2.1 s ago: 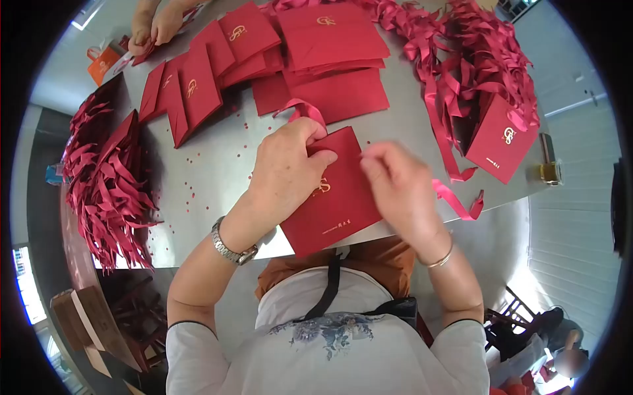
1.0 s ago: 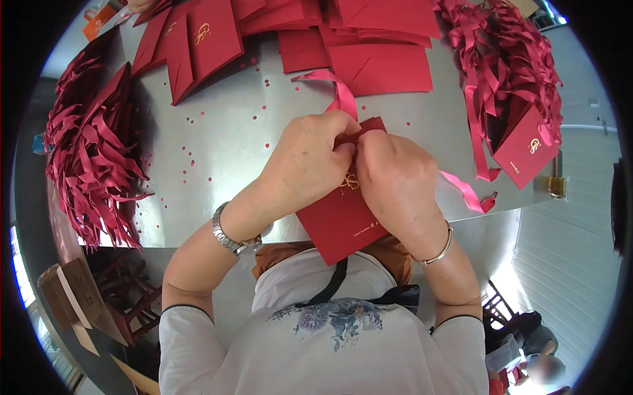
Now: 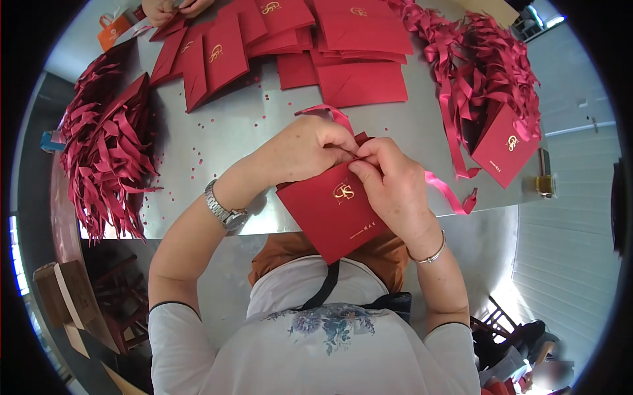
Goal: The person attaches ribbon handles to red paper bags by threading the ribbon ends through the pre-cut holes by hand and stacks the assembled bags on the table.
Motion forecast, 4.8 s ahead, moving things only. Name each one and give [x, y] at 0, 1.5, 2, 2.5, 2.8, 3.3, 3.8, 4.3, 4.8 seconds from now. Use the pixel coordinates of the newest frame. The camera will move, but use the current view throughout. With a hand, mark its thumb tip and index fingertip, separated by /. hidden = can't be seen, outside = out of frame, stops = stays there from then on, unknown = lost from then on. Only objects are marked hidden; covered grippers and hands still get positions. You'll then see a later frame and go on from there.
red paper bag with gold logo: [338, 200] [348, 192] [344, 196] [339, 200] [339, 200] [370, 180] [381, 185] [376, 187] [380, 182]
pink satin ribbon: [437, 184] [423, 173] [361, 159] [354, 159] [352, 157] [411, 153] [418, 155] [408, 147] [403, 147]
left hand: [344, 160]/[353, 156] [302, 166]/[296, 154] [303, 177]/[304, 163] [296, 186]/[294, 178] [288, 183]/[293, 174] [335, 136]/[344, 132] [354, 154]/[369, 144] [355, 154]/[371, 145] [344, 148]/[348, 139]
right hand: [356, 164]/[365, 152] [476, 254]/[477, 207] [318, 189]/[323, 177] [318, 188]/[326, 191] [314, 186]/[325, 189] [363, 166]/[367, 165] [372, 164]/[378, 167] [368, 166]/[372, 168] [363, 165]/[372, 167]

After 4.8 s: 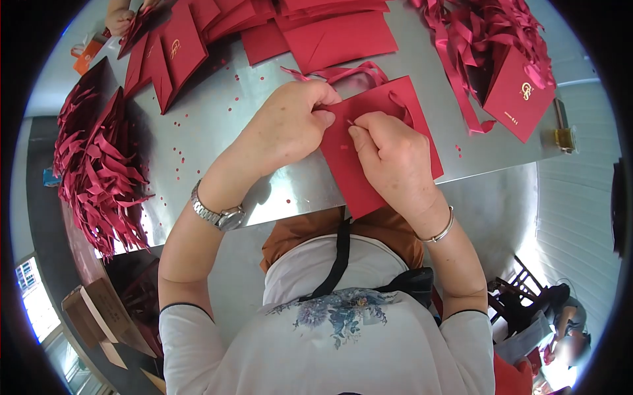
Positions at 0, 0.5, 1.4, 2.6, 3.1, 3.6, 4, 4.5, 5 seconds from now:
red paper bag with gold logo: [378, 148] [372, 148] [350, 144] [372, 158] [351, 177] [363, 166] [365, 170] [373, 166] [422, 167]
pink satin ribbon: [399, 103] [393, 104] [369, 95] [377, 94] [349, 126] [352, 111] [355, 123] [350, 120] [428, 129]
left hand: [328, 115]/[332, 104] [326, 119]/[330, 110] [319, 121]/[326, 113] [327, 128]/[332, 123] [265, 92]/[271, 88] [235, 57]/[238, 52] [321, 82]/[331, 63] [336, 67]/[338, 66] [323, 143]/[313, 139]
right hand: [353, 131]/[364, 131] [348, 129]/[357, 129] [344, 129]/[350, 130] [329, 142]/[349, 123] [370, 163]/[377, 123] [379, 178]/[391, 145] [381, 180]/[392, 149] [382, 184]/[391, 151] [385, 183]/[421, 145]

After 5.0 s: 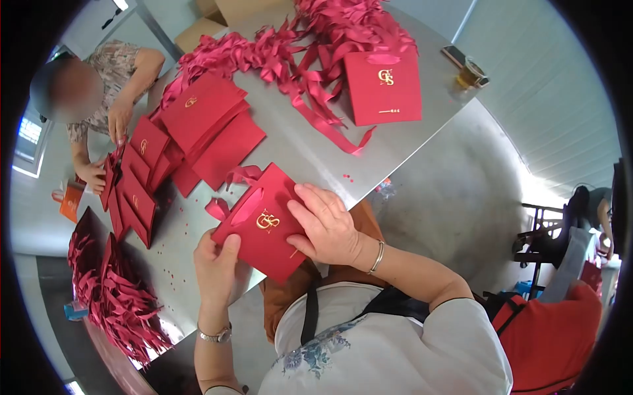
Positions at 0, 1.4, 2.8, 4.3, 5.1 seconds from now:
red paper bag with gold logo: [267, 225] [387, 73] stops
pink satin ribbon: [247, 205] [386, 48] stops
red paper bag with gold logo: [202, 110] [202, 110] [202, 110] [191, 120] [212, 154]
pink satin ribbon: [329, 133] [329, 133] [297, 143] [288, 128] [304, 128]
stack of flat red paper bags: [215, 130] [215, 130] [215, 130] [209, 135] [233, 170]
left hand: [234, 235]/[234, 233] [377, 73]/[358, 68] [306, 168]/[309, 165] [205, 161]/[186, 161] [177, 179]/[183, 178]
right hand: [292, 238]/[291, 201] [398, 65]/[413, 52] [324, 173]/[315, 136] [225, 88]/[224, 87] [255, 123]/[253, 114]

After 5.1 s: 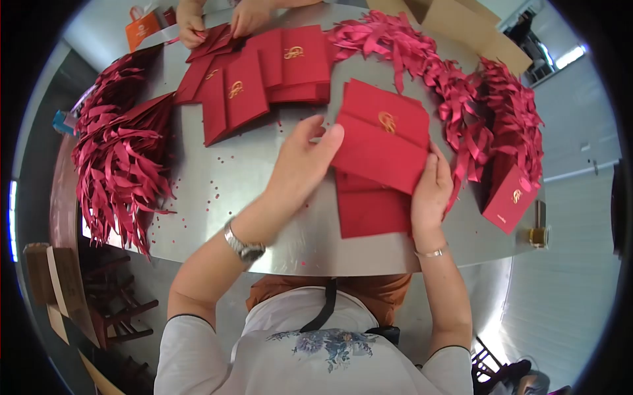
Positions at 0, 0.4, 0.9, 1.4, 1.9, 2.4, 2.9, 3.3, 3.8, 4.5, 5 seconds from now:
red paper bag with gold logo: [382, 138] [371, 111] [363, 194] [351, 197] [344, 232] [347, 237] [344, 242] [342, 247] [341, 249] stops
pink satin ribbon: [454, 193] [405, 211] [432, 232] [432, 236] [433, 240] [433, 237] [433, 243] [434, 243] [431, 247] [428, 254] [430, 249]
stack of flat red paper bags: [380, 167] [374, 133] stops
left hand: [342, 129]/[326, 124] [342, 120]/[333, 111] [335, 177]/[332, 140] [366, 163]/[365, 146] [360, 193]/[364, 184] [361, 200]/[367, 190] [354, 209]/[360, 197] [352, 210]/[354, 204] [344, 214]/[352, 205] [340, 217]/[344, 211] [343, 216]/[344, 208]
right hand: [432, 154]/[430, 141] [445, 139]/[438, 127] [381, 212]/[393, 201] [380, 218]/[388, 214] [381, 203]/[388, 203] [375, 205]/[381, 209] [376, 211]/[380, 209] [368, 217]/[374, 222] [367, 223]/[366, 218] [364, 224]/[367, 222] [358, 226]/[361, 227]

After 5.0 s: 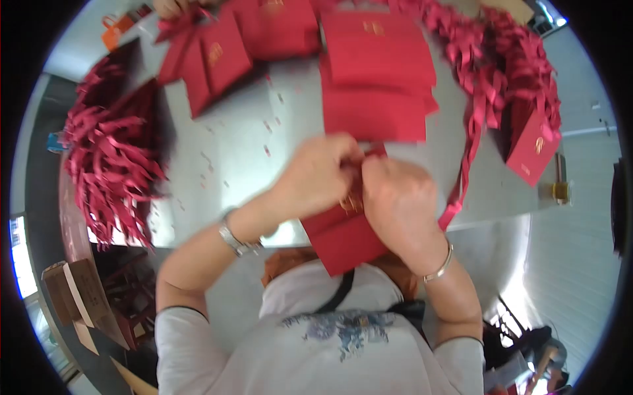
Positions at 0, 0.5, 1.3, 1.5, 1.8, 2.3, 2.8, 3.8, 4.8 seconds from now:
red paper bag with gold logo: [348, 211] [353, 226] [352, 225] [340, 211] [356, 208] [357, 198] [338, 179] [375, 197] [378, 193]
pink satin ribbon: [455, 203] [474, 192] [474, 185] [387, 179] [397, 173] [397, 172] [410, 142] [406, 161] [403, 153]
left hand: [352, 170]/[353, 162] [358, 172]/[361, 164] [322, 145]/[330, 139] [295, 113]/[297, 112] [320, 158]/[320, 147] [311, 171]/[310, 162] [284, 161]/[278, 160] [334, 170]/[335, 161] [336, 172]/[343, 156]
right hand: [371, 180]/[375, 181] [366, 179]/[380, 165] [382, 184]/[390, 169] [382, 185]/[388, 163] [391, 176]/[398, 157] [440, 172]/[444, 140] [478, 177]/[475, 162] [356, 186]/[362, 181] [352, 166]/[364, 177]

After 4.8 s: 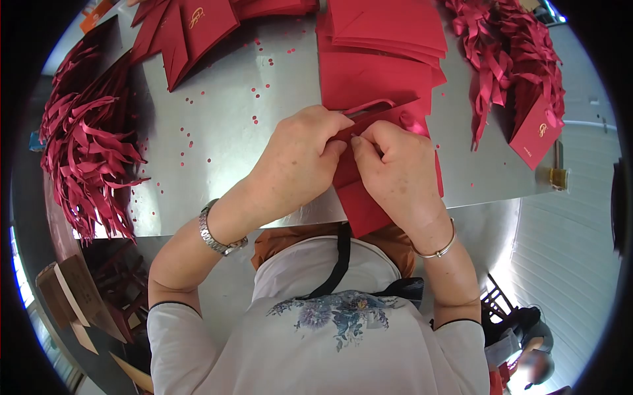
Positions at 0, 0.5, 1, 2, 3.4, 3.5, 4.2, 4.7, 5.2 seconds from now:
red paper bag with gold logo: [386, 168] [389, 151] [387, 146] [390, 158] [368, 138] [368, 139] [371, 142] [373, 144] [407, 158]
pink satin ribbon: [415, 124] [403, 104] [402, 105] [403, 129] [338, 119] [341, 120] [333, 118] [339, 129] [352, 126]
left hand: [337, 143]/[346, 124] [329, 145]/[341, 126] [332, 129]/[345, 133] [311, 150]/[317, 149] [273, 78]/[277, 74] [270, 76]/[274, 66] [258, 95]/[263, 89] [338, 90]/[322, 72] [374, 92]/[375, 75]
right hand: [357, 136]/[370, 148] [355, 140]/[363, 142] [346, 150]/[364, 152] [388, 219]/[400, 194] [382, 190]/[420, 119] [383, 189]/[418, 119] unknown

